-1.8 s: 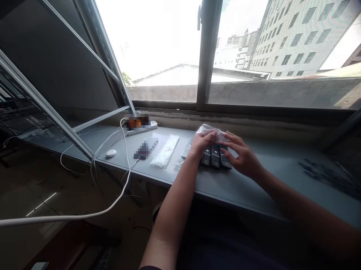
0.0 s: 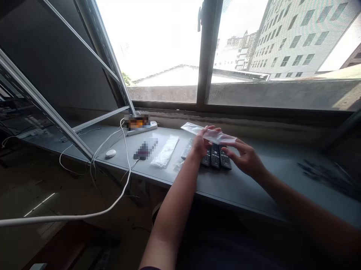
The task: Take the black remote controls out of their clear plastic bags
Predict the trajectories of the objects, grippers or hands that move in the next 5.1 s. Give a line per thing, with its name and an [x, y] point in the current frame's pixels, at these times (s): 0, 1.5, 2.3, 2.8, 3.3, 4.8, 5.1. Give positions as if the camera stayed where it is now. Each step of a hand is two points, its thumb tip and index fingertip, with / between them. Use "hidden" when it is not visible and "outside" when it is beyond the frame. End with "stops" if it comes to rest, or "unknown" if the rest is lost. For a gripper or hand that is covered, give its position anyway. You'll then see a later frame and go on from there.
clear plastic bag: [209, 134] [199, 132] stops
black remote control: [225, 158] [232, 148] [233, 142] [236, 144] [233, 142] [234, 144] [230, 145]
left hand: [208, 125]/[214, 126] [199, 126]/[202, 123] [196, 127]/[200, 124] [194, 127]/[197, 125] [193, 127]/[197, 125] [189, 129]/[191, 126] [190, 128]/[193, 125]
right hand: [223, 149]/[219, 144] [230, 145]/[230, 145] [233, 139]/[222, 139] [234, 142]/[225, 138] [235, 139]/[225, 138] [232, 141]/[223, 140] [232, 141]/[224, 140]

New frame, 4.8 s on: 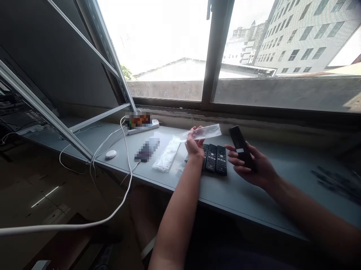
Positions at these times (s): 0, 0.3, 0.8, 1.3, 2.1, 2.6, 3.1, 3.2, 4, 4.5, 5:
clear plastic bag: [200, 133] [201, 133] [201, 132] [202, 133] [202, 132] [202, 134] [196, 132] [199, 130] [194, 127] [196, 129] [193, 130]
black remote control: [242, 149] [238, 149] [241, 151] [242, 150] [242, 150] [241, 153] [237, 154] [236, 154] [239, 135] [237, 141] [235, 141]
left hand: [193, 130]/[195, 127] [194, 129]/[197, 126] [194, 129]/[197, 126] [195, 129]/[198, 126] [195, 129]/[199, 126] [195, 129]/[199, 127] [190, 128]/[193, 125] [191, 128]/[192, 124] [196, 119]/[195, 116] [198, 123]/[195, 118] [194, 123]/[192, 117]
right hand: [240, 145]/[230, 143] [240, 145]/[231, 144] [242, 145]/[230, 141] [241, 145]/[231, 140] [243, 146]/[230, 144] [240, 147]/[230, 143] [236, 155]/[231, 146] [232, 157]/[229, 148] [234, 141]/[231, 135] [240, 147]/[239, 150] [240, 147]/[238, 149]

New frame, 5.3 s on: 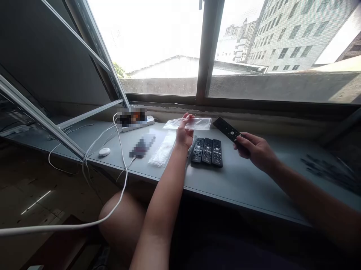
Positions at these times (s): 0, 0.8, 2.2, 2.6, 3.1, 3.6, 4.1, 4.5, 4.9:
clear plastic bag: [188, 124] [194, 124] [208, 118] [212, 120] [200, 125] [189, 124] [194, 125] [199, 125] [202, 127]
black remote control: [231, 133] [220, 140] [219, 130] [220, 128] [211, 135] [199, 127] [194, 125] [196, 123] [198, 125]
left hand: [189, 117]/[187, 111] [210, 122]/[207, 119] [214, 125]/[211, 129] [220, 134]/[216, 138] [211, 121]/[215, 124] [193, 115]/[196, 115] [205, 119]/[208, 122] [217, 127]/[217, 129] [222, 131]/[225, 137]
right hand: [237, 138]/[234, 140] [227, 143]/[223, 140] [227, 141]/[228, 149] [227, 141]/[227, 146] [223, 147]/[220, 149] [225, 148]/[219, 136] [224, 154]/[215, 143] [222, 159]/[213, 147] [222, 158]/[212, 145]

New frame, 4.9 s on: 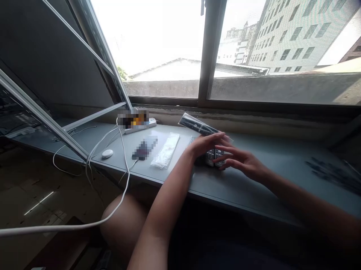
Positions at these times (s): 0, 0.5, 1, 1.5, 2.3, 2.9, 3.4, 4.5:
clear plastic bag: [205, 129] [203, 129] [204, 129] [215, 130] [224, 153] [237, 149] [241, 160] [231, 166]
black remote control: [201, 127] [196, 127] [198, 127] [214, 130] [223, 147] [235, 142] [239, 155] [231, 162]
left hand: [225, 133]/[228, 139] [219, 129]/[224, 126] [220, 131]/[225, 128] [202, 122]/[202, 127] [221, 132]/[222, 132] [206, 124]/[206, 125] [203, 127]/[205, 129] [193, 133]/[185, 135]
right hand: [225, 161]/[215, 147] [236, 143]/[229, 136] [227, 151]/[220, 139] [236, 145]/[229, 135] [230, 142]/[225, 141] [234, 143]/[237, 128] [235, 152]/[233, 139] [229, 157]/[226, 152]

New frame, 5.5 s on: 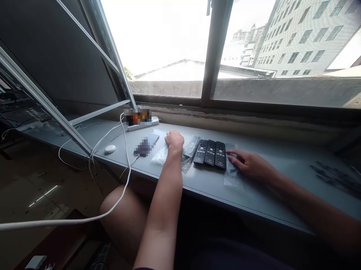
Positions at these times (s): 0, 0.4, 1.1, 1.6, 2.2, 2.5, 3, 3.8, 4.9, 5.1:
clear plastic bag: [169, 146] [169, 146] [245, 143] [230, 135] [221, 133] [222, 137] [219, 133] [223, 136] [212, 131] [209, 131]
left hand: [177, 136]/[179, 136] [176, 136]/[178, 135] [241, 136]/[241, 139] [226, 126]/[226, 128] [225, 141]/[222, 123] [230, 135]/[233, 133] [220, 130]/[220, 129] [217, 125]/[225, 128] [206, 124]/[216, 123] [204, 122]/[214, 121]
right hand: [229, 157]/[225, 153] [229, 157]/[225, 153] [231, 150]/[233, 145] [231, 153]/[230, 152] [244, 145]/[240, 140] [242, 147]/[235, 141] [235, 151]/[230, 138] [232, 156]/[226, 145] [235, 153]/[229, 140] [235, 153]/[229, 141]

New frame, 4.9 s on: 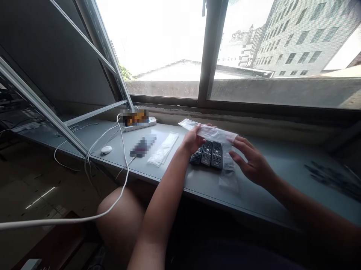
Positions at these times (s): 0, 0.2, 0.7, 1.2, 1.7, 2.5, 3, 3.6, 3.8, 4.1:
clear plastic bag: [208, 131] [205, 131] [203, 130] [193, 126] [194, 127] [195, 129] stops
black remote control: [217, 156] [217, 156] [217, 156] [216, 155] [219, 156] [220, 157] [226, 153] [236, 141] [238, 145] [242, 143]
left hand: [202, 125]/[212, 124] [200, 122]/[210, 122] [202, 121]/[206, 122] [190, 119]/[194, 117] [190, 119]/[195, 118] [193, 119]/[198, 119] stops
right hand: [230, 153]/[224, 140] [230, 153]/[224, 141] [230, 153]/[224, 142] [219, 163]/[214, 155] [217, 161]/[215, 154] [215, 159]/[215, 158] [222, 149]/[223, 152] [237, 141]/[236, 140] [243, 137]/[233, 142] [242, 139]/[230, 139]

